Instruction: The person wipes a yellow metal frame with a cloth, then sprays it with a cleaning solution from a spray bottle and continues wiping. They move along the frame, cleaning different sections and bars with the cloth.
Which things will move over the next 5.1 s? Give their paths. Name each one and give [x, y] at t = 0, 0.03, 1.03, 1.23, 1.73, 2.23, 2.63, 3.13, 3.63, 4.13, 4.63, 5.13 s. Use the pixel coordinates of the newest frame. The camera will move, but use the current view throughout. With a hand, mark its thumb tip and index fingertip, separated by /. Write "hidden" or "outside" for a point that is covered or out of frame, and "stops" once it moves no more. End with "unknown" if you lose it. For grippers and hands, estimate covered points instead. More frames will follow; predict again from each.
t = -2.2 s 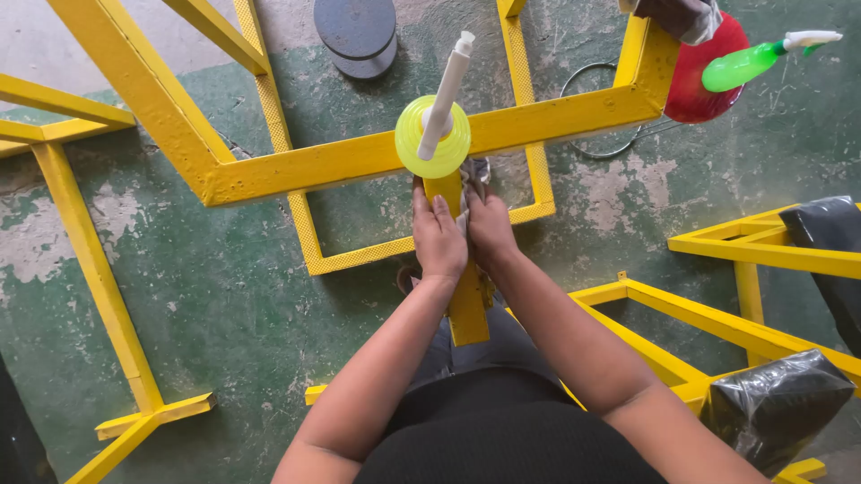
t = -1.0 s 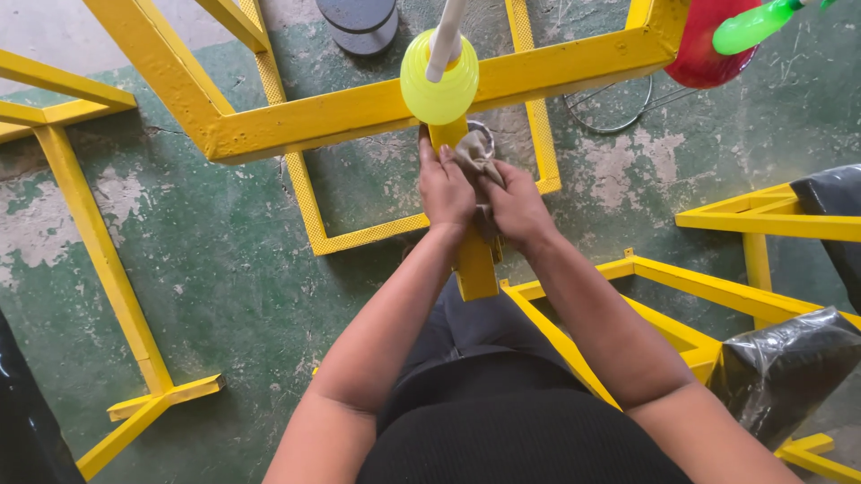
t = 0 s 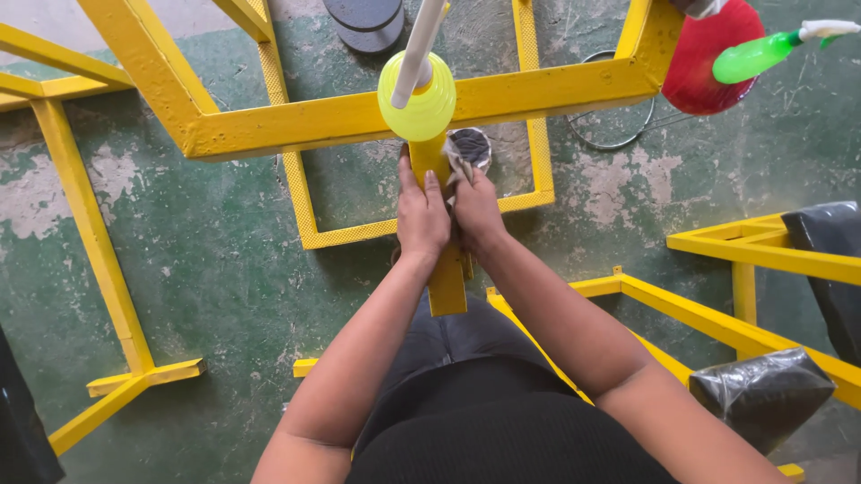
dirty beige cloth: [457, 169] [460, 168] [463, 146] [458, 162] [463, 200] [451, 222] [465, 251] [500, 259] [472, 275] [474, 265] [474, 259] [471, 270]
left hand: [431, 173]/[401, 149] [431, 173]/[402, 149] [434, 168]/[407, 143] [435, 166]/[410, 140] [437, 159]/[412, 133] [434, 156]/[412, 130] [437, 159]/[413, 131] [471, 172]/[404, 131] [480, 195]/[436, 140] [482, 194]/[433, 140] [479, 190]/[430, 139] [483, 201]/[440, 147]
right hand: [457, 171]/[446, 163] [458, 169]/[448, 161] [464, 150]/[453, 152] [459, 171]/[451, 162] [466, 235]/[460, 200] [440, 262]/[438, 231] [448, 290]/[438, 265] [502, 273]/[500, 251] [494, 276]/[469, 262] [487, 255]/[468, 241] [492, 257]/[464, 235] [489, 257]/[465, 229]

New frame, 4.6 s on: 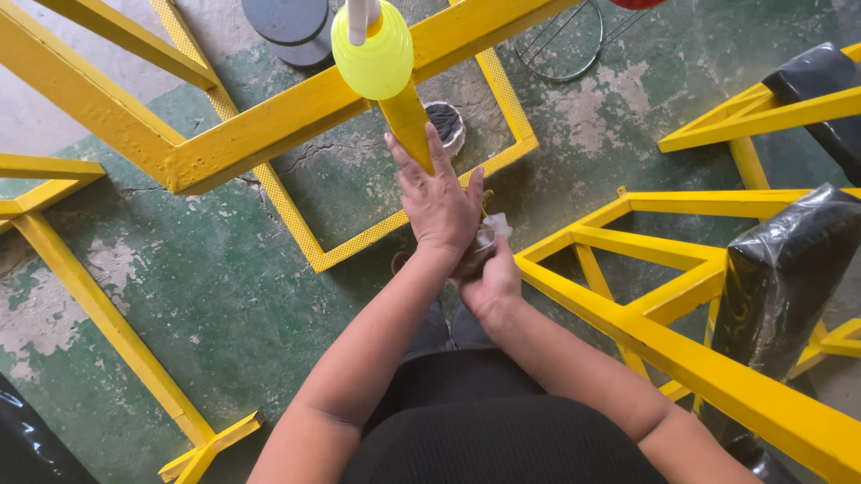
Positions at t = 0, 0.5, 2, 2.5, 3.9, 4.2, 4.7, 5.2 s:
dirty beige cloth: [484, 242] [483, 254] [468, 266] [507, 245] [481, 195] [477, 193] [492, 196] [473, 141]
left hand: [479, 169]/[420, 123] [485, 180]/[432, 130] [468, 175]/[431, 131] [460, 169]/[433, 128] [460, 161]/[446, 115] [457, 161]/[441, 113] [454, 159]/[440, 112] [454, 164]/[433, 111]
right hand: [502, 237]/[471, 220] [500, 238]/[470, 213] [490, 234]/[474, 227] [535, 226]/[516, 222] [485, 194]/[481, 182] [484, 204]/[477, 190] [491, 158]/[476, 177] [475, 166]/[462, 145]

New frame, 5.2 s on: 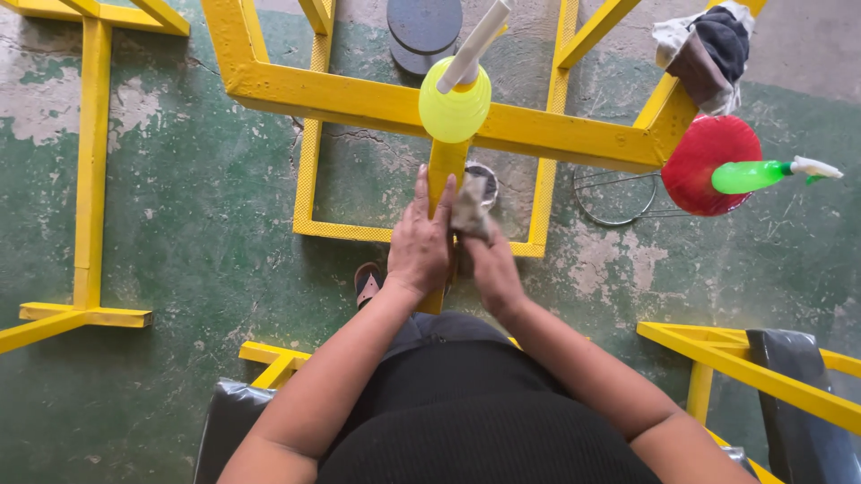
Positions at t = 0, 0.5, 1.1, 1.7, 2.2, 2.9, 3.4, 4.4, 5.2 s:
dirty beige cloth: [471, 208] [475, 168] [474, 192] [456, 240] [383, 239] [406, 219] [417, 222] [417, 240] [377, 189]
yellow spray bottle: [455, 97] [455, 97] [455, 97] [455, 97] [455, 97] [455, 97] [463, 127] [488, 161] [438, 265]
left hand: [449, 224]/[449, 175] [449, 223]/[446, 176] [449, 224]/[444, 173] [426, 212]/[425, 185] [360, 240]/[372, 211] [407, 260]/[411, 237] [418, 253]/[425, 236] [418, 272]/[422, 246] [384, 206]/[387, 196]
right hand: [465, 231]/[460, 207] [467, 181]/[454, 169] [462, 208]/[456, 189] [461, 241]/[452, 220] [426, 258]/[435, 215] [438, 203]/[491, 158] [445, 139]/[490, 97] [505, 120]/[531, 89] [428, 246]/[442, 220]

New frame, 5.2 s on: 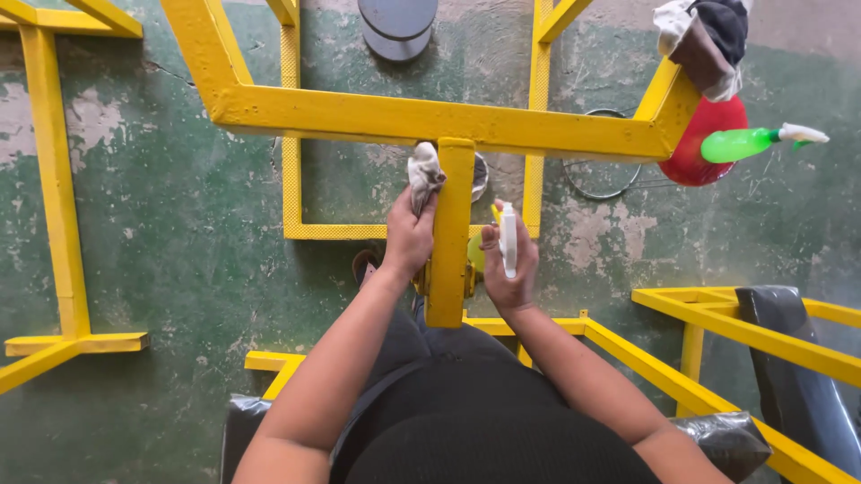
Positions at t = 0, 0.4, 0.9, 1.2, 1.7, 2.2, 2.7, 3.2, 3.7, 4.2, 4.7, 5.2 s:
dirty beige cloth: [425, 175] [421, 220] [418, 253] [406, 247] [404, 231] [391, 246] [415, 171] [423, 145] [429, 140] [440, 143] [434, 145] [424, 147]
yellow spray bottle: [495, 247] [494, 238] [488, 225] [485, 222] [481, 223] [483, 222] [484, 225] [493, 222] [509, 113] [510, 93] [509, 96] [502, 100]
left hand: [433, 192]/[435, 181] [425, 245]/[429, 226] [421, 287]/[423, 252] [416, 272]/[410, 246] [405, 251]/[413, 238] [398, 264]/[405, 245] [416, 177]/[430, 163] [438, 148]/[452, 144] [440, 144]/[456, 137] [443, 149]/[452, 137] [440, 152]/[447, 137] [433, 155]/[439, 143]
right hand: [486, 229]/[498, 203] [478, 222]/[492, 200] [469, 209]/[488, 181] [466, 210]/[484, 182] [462, 209]/[482, 182] [465, 210]/[485, 182] [466, 213]/[485, 185] [490, 202]/[512, 178] [534, 68]/[566, 31] [532, 37]/outside [495, 69]/[556, 5] [476, 101]/[528, 42]

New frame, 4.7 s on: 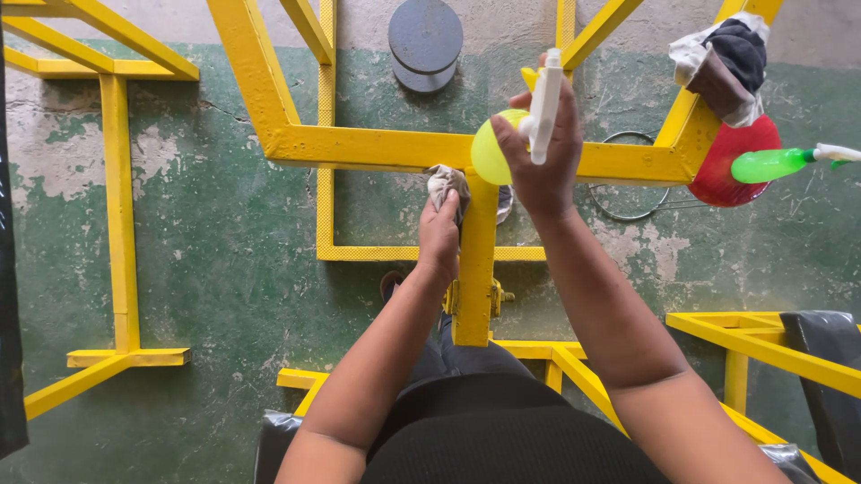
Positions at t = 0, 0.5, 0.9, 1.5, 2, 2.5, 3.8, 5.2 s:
dirty beige cloth: [447, 186] [436, 189] [463, 223] [596, 171] [648, 86] [648, 120] [499, 334] [430, 170]
yellow spray bottle: [509, 144] [516, 151] [539, 232] stops
brown, black and white rag: [721, 67] [721, 67] [721, 67] [721, 67] [708, 51] [707, 88] [441, 352] [270, 117]
left hand: [452, 192]/[458, 178] [445, 196]/[451, 183] [480, 246]/[471, 221] [605, 195]/[606, 175] [659, 107]/[651, 95] [649, 131]/[651, 117] [450, 343]/[459, 303] [348, 163]/[312, 105]
right hand: [495, 120]/[545, 62] [479, 149]/[523, 95] [493, 194]/[551, 139] [619, 161]/[629, 139] [654, 96]/[660, 85] [683, 122]/[675, 119] [532, 338]/[502, 299] [415, 193]/[437, 161]

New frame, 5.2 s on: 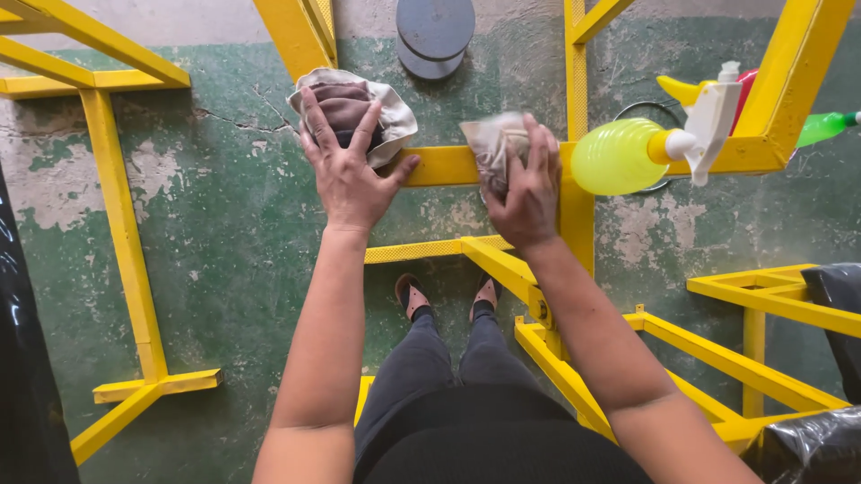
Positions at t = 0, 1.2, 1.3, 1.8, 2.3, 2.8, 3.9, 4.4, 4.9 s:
dirty beige cloth: [498, 151] [498, 158] [491, 152] [414, 156] [447, 159] [413, 161] [406, 165] [489, 153] [534, 223]
left hand: [416, 158]/[379, 105] [398, 145]/[330, 70] [399, 144]/[331, 72] [399, 142]/[326, 71] [401, 144]/[329, 74] [400, 142]/[328, 72] [392, 142]/[324, 72] [396, 140]/[329, 73] [402, 139]/[334, 71]
right hand: [486, 175]/[504, 141] [496, 175]/[499, 157] [489, 160]/[500, 162] [416, 161]/[428, 169] [452, 154]/[466, 167] [413, 175]/[419, 174] [405, 186]/[411, 168] [477, 175]/[495, 160] [559, 208]/[551, 203]

